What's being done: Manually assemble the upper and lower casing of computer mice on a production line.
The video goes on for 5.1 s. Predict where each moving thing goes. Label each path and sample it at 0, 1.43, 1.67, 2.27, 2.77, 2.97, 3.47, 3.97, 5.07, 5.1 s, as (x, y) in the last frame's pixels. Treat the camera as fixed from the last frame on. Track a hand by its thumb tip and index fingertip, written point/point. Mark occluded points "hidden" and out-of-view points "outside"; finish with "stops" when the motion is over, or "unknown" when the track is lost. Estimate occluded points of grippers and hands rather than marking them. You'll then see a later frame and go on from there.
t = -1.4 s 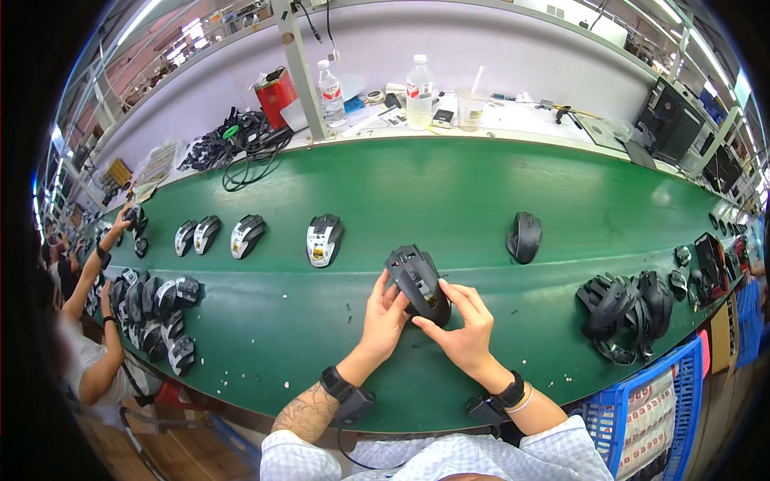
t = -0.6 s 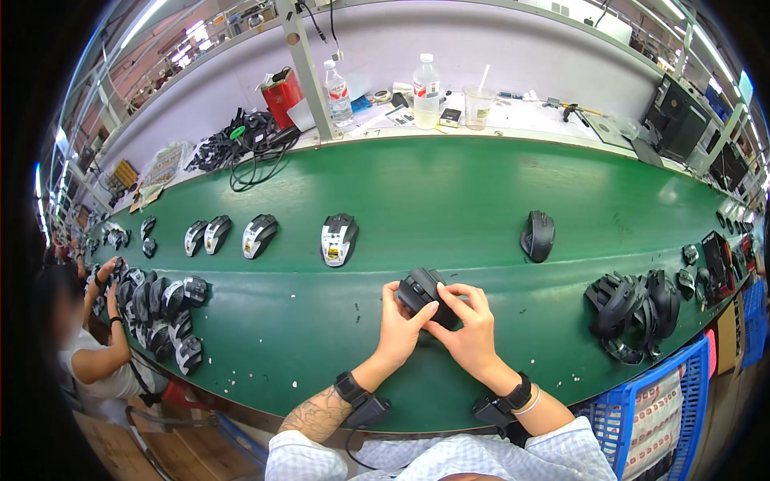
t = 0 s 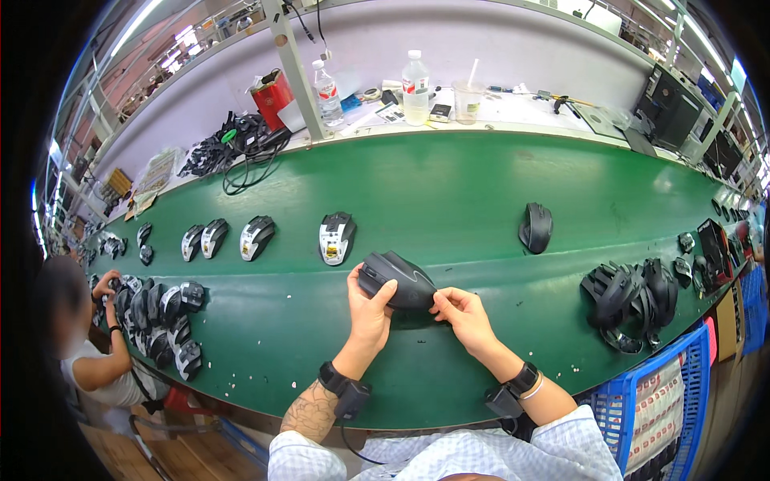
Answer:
black computer mouse: (397, 281) (430, 283) (440, 268) (489, 241) (504, 228) stops
black and silver mouse body: (337, 238) (337, 238) (337, 238) (337, 238) (337, 238) (337, 238) (337, 238) (337, 238) (388, 225) (395, 223)
black mouse top cover: hidden hidden hidden hidden hidden hidden (629, 278) (432, 302) (488, 252) (492, 251)
left hand: (392, 281)/(369, 263) (380, 278)/(420, 304) (394, 281)/(426, 312) (413, 298)/(430, 318) (428, 307)/(435, 313) (434, 312)/(439, 307) (437, 313)/(438, 307) (412, 298)/(430, 299) (389, 234)/(360, 217) (393, 235)/(366, 217)
right hand: (434, 296)/(427, 296) (448, 301)/(440, 293) (459, 283)/(446, 285) (476, 261)/(510, 235) (588, 260)/(622, 236) (612, 289)/(649, 265) (609, 294)/(644, 264) (442, 320)/(440, 276) (482, 272)/(487, 248) (485, 271)/(489, 248)

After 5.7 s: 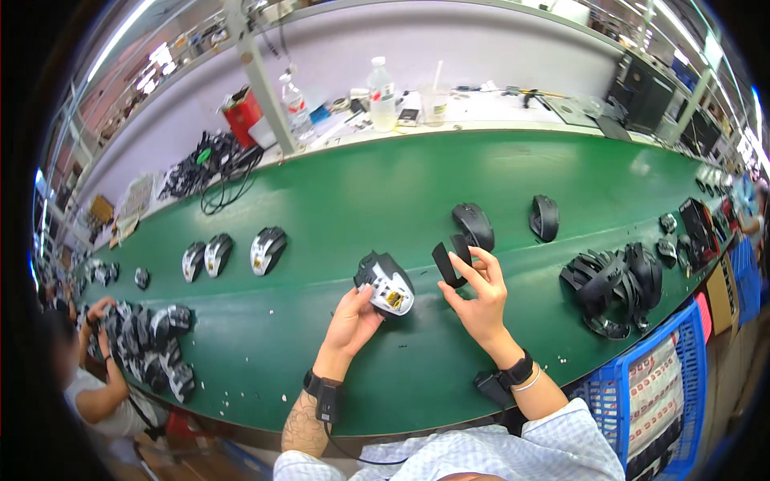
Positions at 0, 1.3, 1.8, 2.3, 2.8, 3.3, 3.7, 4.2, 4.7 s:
black and silver mouse body: (385, 284) (365, 300) (367, 301) (377, 302) (383, 303) (381, 293) (391, 283) (417, 255) (435, 236)
black mouse top cover: (454, 262) (390, 298) (392, 300) (401, 300) (401, 297) (400, 283) (407, 270) (421, 243) (432, 220)
left hand: (364, 285)/(378, 273) (386, 303)/(367, 288) (381, 303)/(369, 284) (353, 286)/(384, 288) (348, 289)/(384, 300) (402, 307)/(410, 325) (409, 310)/(406, 319) (491, 376)/(518, 402) (447, 396)/(484, 422)
right hand: (446, 285)/(452, 255) (418, 309)/(417, 294) (422, 307)/(419, 317) (414, 328)/(417, 280) (424, 319)/(416, 302) (416, 310)/(415, 290) (419, 298)/(421, 276) (448, 215)/(464, 194) (447, 233)/(462, 213)

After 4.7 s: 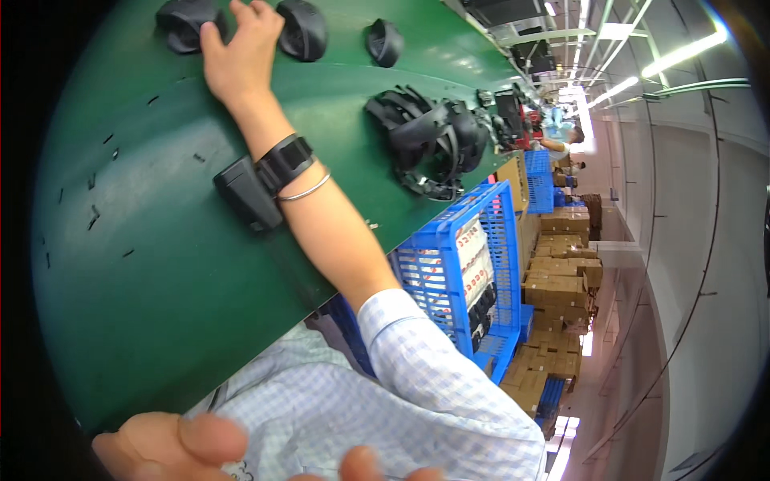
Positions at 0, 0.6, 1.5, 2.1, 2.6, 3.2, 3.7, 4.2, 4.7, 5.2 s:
black and silver mouse body: (188, 26) (201, 21) (219, 14) (225, 13) (228, 16) (243, 9) (250, 7) stops
black mouse top cover: (192, 16) (205, 11) (223, 5) (230, 4) (233, 6) (247, 1) (255, 1) stops
left hand: (236, 413)/(375, 449) (224, 374)/(291, 412) (185, 407)/(270, 472) (124, 380)/(185, 465) (313, 441)/(328, 450) (174, 360)/(212, 373) (185, 370)/(203, 380) (194, 403)/(223, 422) (198, 415)/outside (242, 433)/outside
right hand: (208, 34)/(240, 8) (225, 20)/outside (231, 27)/(260, 2) (235, 24)/outside (232, 31)/(269, 6) (241, 22)/outside (249, 14)/outside (239, 22)/(283, 1) (233, 21)/outside (232, 24)/outside

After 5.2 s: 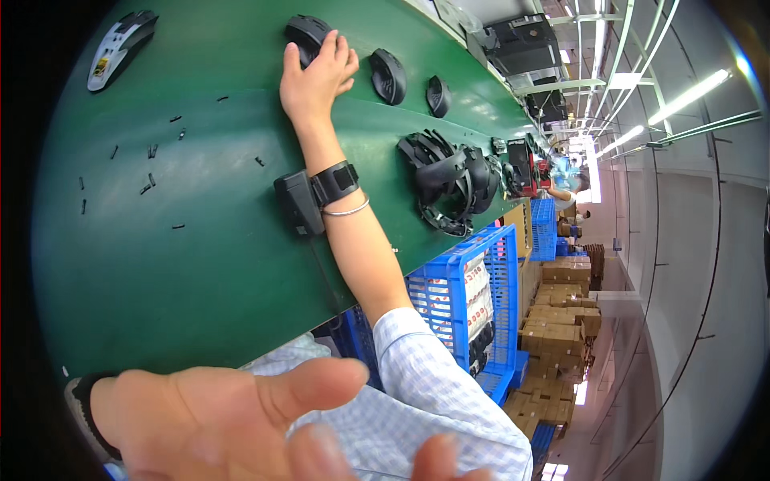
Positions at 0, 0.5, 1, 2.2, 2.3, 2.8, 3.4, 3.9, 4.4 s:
black and silver mouse body: (308, 37) (321, 36) (333, 34) (336, 38) (338, 41) (344, 38) (348, 38) stops
black mouse top cover: (313, 31) (325, 31) (335, 29) (338, 33) (340, 37) (347, 33) (350, 34) stops
left hand: (332, 337)/(502, 434) (281, 385)/(338, 421) (247, 421)/(277, 432) (523, 383)/(550, 389) (495, 374)/(523, 375) (493, 335)/(513, 330) (503, 314)/(515, 303) (464, 302)/(468, 289) (432, 300)/(432, 282)
right hand: (288, 51)/(337, 37) (301, 48)/(362, 35) (316, 40)/(374, 32) (310, 46)/(369, 34) (314, 49)/(371, 37) (318, 43)/(372, 33) unknown

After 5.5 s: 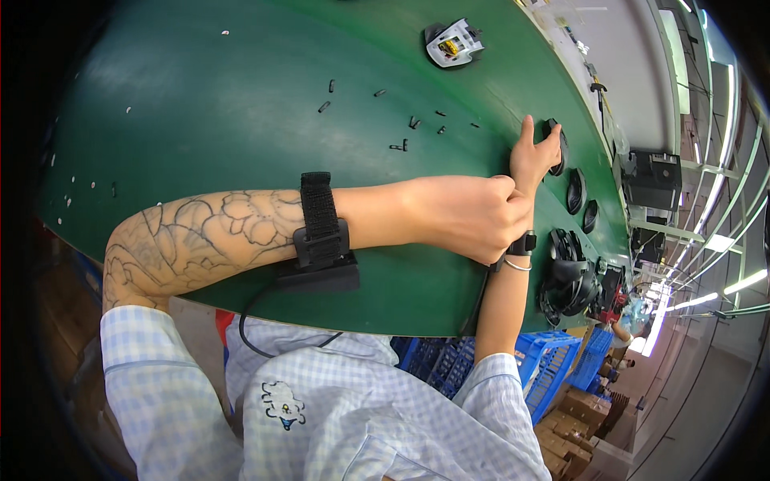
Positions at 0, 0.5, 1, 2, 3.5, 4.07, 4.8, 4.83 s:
black and silver mouse body: (555, 147) (557, 149) (559, 152) (570, 175) stops
black mouse top cover: (559, 146) (562, 148) (564, 151) (574, 176) stops
left hand: (480, 220)/(477, 214) (473, 220)/(469, 214) (497, 229)/(491, 221) (583, 338)/(606, 296) (525, 204)/(521, 198) (479, 183)/(482, 185) (482, 193)/(487, 195) (482, 193)/(488, 195)
right hand: (525, 118)/(559, 127) (523, 118)/(557, 127) (523, 118)/(556, 126) (538, 117)/(567, 125) (537, 147)/(557, 147) (530, 139)/(560, 143) (523, 134)/(554, 138) (523, 134)/(554, 138)

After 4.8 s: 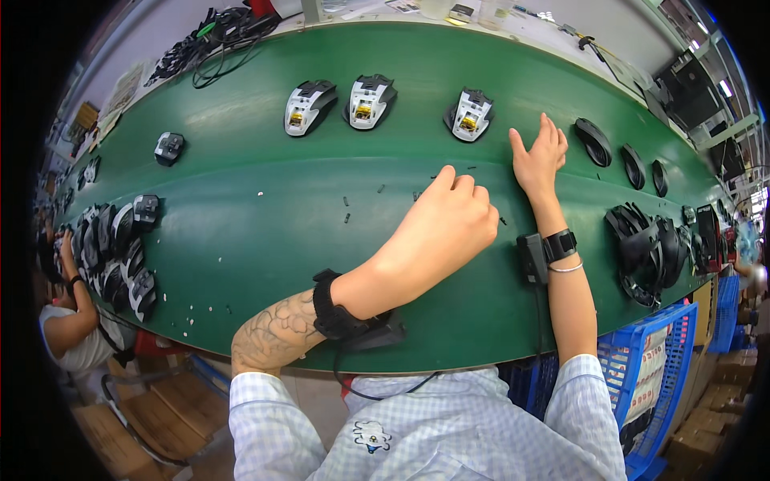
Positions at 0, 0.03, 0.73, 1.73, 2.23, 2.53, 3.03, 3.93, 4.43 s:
black and silver mouse body: (469, 114) (469, 114) (469, 114) (469, 114) (469, 114) (469, 114) (484, 111) (425, 192) (418, 188)
black mouse top cover: hidden hidden hidden (514, 181) (480, 165) (503, 160) (553, 147) (496, 160) (480, 176)
left hand: (459, 222)/(462, 222) (459, 222)/(462, 222) (453, 259)/(462, 242) (475, 182)/(478, 179) (456, 146)/(462, 176) (484, 122)/(489, 156) (488, 133)/(458, 91) (439, 233)/(422, 174) (437, 227)/(402, 164)
right hand: (513, 134)/(546, 117) (513, 134)/(546, 117) (604, 194)/(633, 185) (505, 208)/(545, 152) (475, 198)/(495, 139) (491, 193)/(520, 137) (538, 164)/(561, 134) (497, 187)/(522, 137) (477, 206)/(502, 154)

